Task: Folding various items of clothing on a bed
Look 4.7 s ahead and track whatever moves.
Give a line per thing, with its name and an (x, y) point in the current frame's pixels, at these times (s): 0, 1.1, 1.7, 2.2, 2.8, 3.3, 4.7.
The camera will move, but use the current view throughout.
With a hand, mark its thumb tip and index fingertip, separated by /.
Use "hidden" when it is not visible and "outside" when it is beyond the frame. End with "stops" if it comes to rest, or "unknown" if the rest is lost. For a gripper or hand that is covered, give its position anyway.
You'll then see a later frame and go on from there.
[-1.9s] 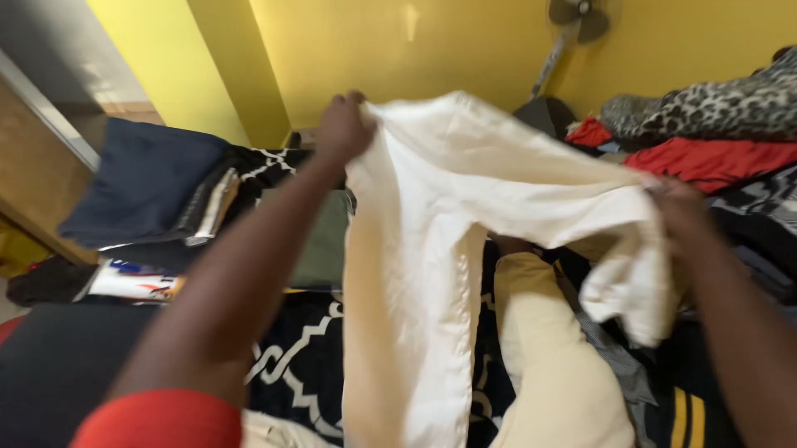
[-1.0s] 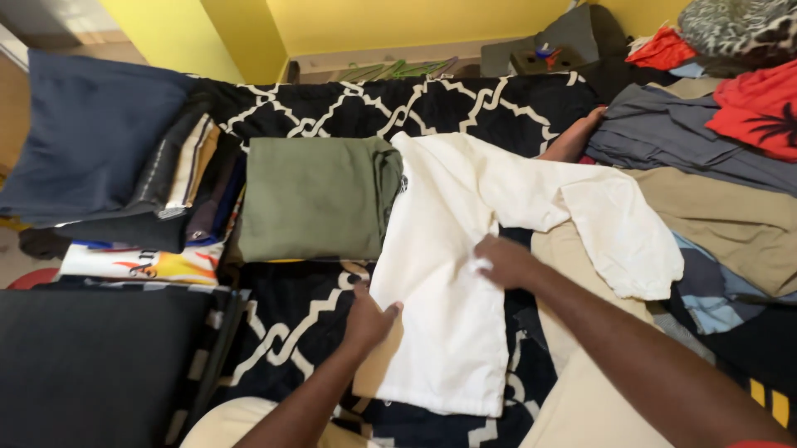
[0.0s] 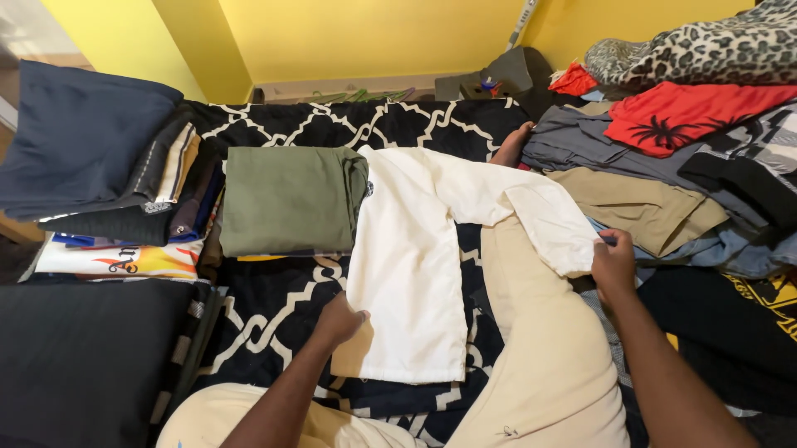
left hand: (367, 312)/(354, 298) (360, 305)/(347, 300) (386, 302)/(369, 290) (390, 302)/(388, 290) (380, 297)/(393, 269) (380, 296)/(388, 284) (379, 360)/(373, 330)
right hand: (598, 241)/(606, 234) (390, 413)/(363, 359) (432, 301)/(430, 292) (417, 311)/(421, 315) (437, 272)/(430, 254) (422, 302)/(431, 297) (469, 237)/(472, 223)

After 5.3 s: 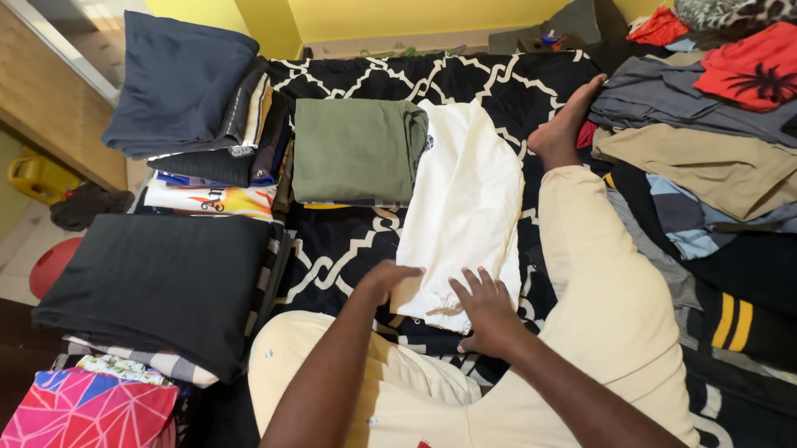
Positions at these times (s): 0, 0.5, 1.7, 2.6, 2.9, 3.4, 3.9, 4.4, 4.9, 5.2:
white long-sleeved shirt: (461, 214) (472, 205) (468, 239) (474, 260) (470, 259) (467, 254) (477, 249) stops
left hand: (413, 272)/(400, 273) (452, 278)/(459, 284) (481, 305)/(493, 289) (406, 227)/(437, 247) (447, 239)/(420, 230) (421, 228)/(414, 229) (416, 208)/(418, 209) (446, 219)/(433, 200) (476, 233)/(468, 207) (471, 238)/(464, 210)
right hand: (460, 352)/(452, 282) (481, 316)/(464, 271) (510, 351)/(469, 331) (473, 186)/(463, 157) (484, 258)/(493, 214) (508, 230)/(508, 222) (542, 208)/(537, 211) (526, 207)/(525, 210) (527, 204)/(530, 208) (483, 215)/(491, 199)

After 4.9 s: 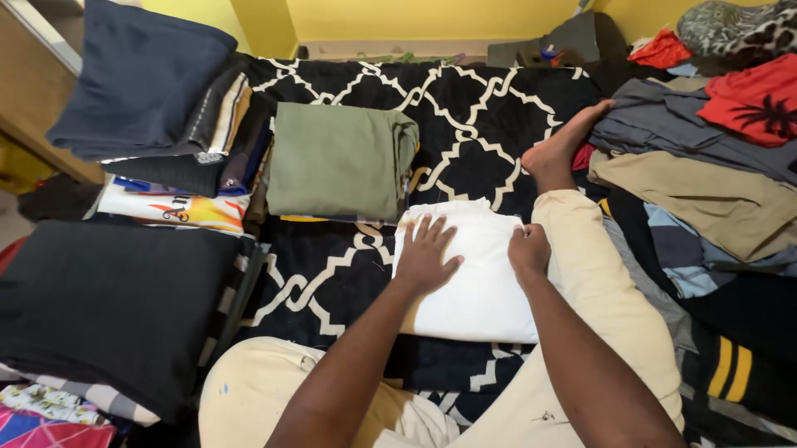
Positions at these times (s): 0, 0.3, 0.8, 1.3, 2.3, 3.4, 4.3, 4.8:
white long-sleeved shirt: (468, 271) (468, 271) (468, 271) (468, 271) (454, 302) (416, 335) (346, 110) (351, 149)
left hand: (463, 258)/(456, 229) (458, 262)/(452, 232) (455, 258)/(447, 227) (450, 257)/(441, 226) (418, 268)/(423, 282) (384, 339)/(392, 316) (291, 89)/(262, 68) (315, 133)/(278, 116)
right hand: (519, 228)/(521, 232) (472, 239)/(480, 222) (460, 240)/(471, 220) (528, 218)/(527, 206) (485, 295)/(501, 270) (456, 304)/(437, 311) (379, 94)/(389, 84) (389, 135)/(401, 124)

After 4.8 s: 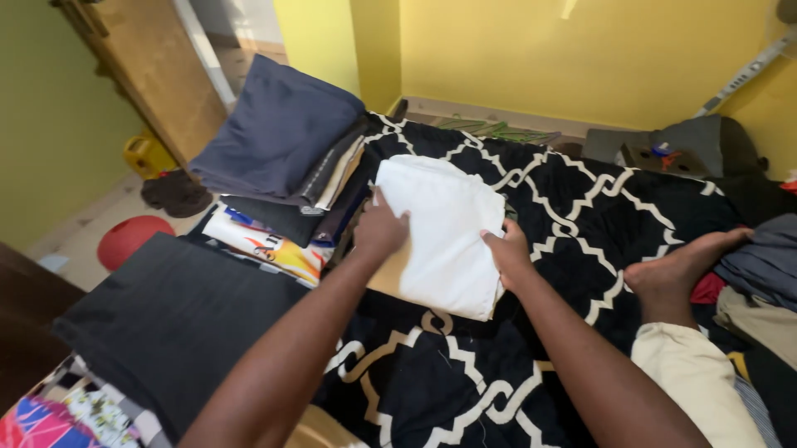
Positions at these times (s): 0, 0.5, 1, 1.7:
left hand: (407, 213)/(376, 188) (382, 187)/(377, 177) (449, 216)/(442, 184) (432, 210)/(429, 190)
right hand: (482, 231)/(496, 220) (494, 201)/(506, 196) (449, 220)/(453, 201) (451, 226)/(458, 210)

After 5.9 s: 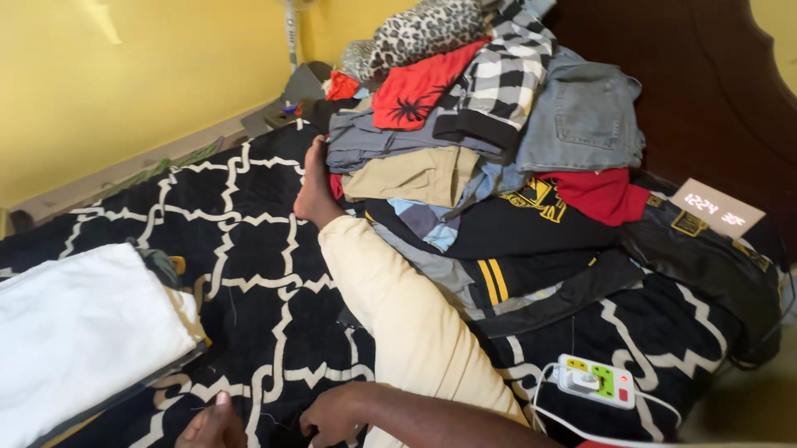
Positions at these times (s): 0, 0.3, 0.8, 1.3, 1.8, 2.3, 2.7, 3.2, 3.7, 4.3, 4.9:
red palm-print garment with straps: (418, 91) (418, 91) (418, 91) (417, 82) (423, 80) (419, 73) (408, 68) (277, 308) (293, 303) (284, 335) (298, 324)
left hand: (226, 397)/(227, 429) (217, 394)/(224, 419) (231, 386)/(250, 388) (229, 387)/(254, 393) (228, 381)/(254, 387) (238, 378)/(259, 385) (248, 378)/(265, 384) (281, 386)/(224, 357) (258, 387)/(255, 366) (251, 415)/(257, 377) (264, 396)/(262, 377)
right hand: (322, 136)/(316, 137) (322, 134)/(326, 139) (362, 163)/(361, 161) (394, 122)/(410, 109) (423, 110)/(423, 105) (414, 98)/(421, 93) (384, 93)/(399, 82) (273, 274)/(285, 258) (271, 348)/(282, 330) (255, 420)/(227, 379) (283, 379)/(263, 365)

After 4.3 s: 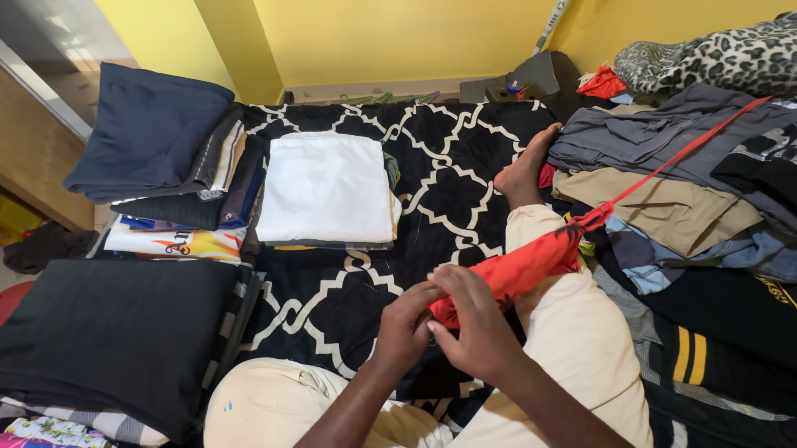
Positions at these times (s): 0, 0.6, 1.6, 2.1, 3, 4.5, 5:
red palm-print garment with straps: (517, 271) (514, 270) (467, 284) (459, 344) (440, 295) (421, 309) (415, 312)
left hand: (425, 314)/(447, 290) (438, 308)/(445, 293) (416, 305)/(416, 260) (456, 338)/(467, 303) (359, 273)/(352, 268) (390, 262)/(392, 286) (384, 265)/(387, 295)
right hand: (434, 319)/(434, 276) (451, 305)/(443, 285) (462, 276)/(443, 275) (441, 347)/(440, 365) (513, 245)/(486, 242) (459, 282)/(435, 287) (444, 298)/(430, 277)

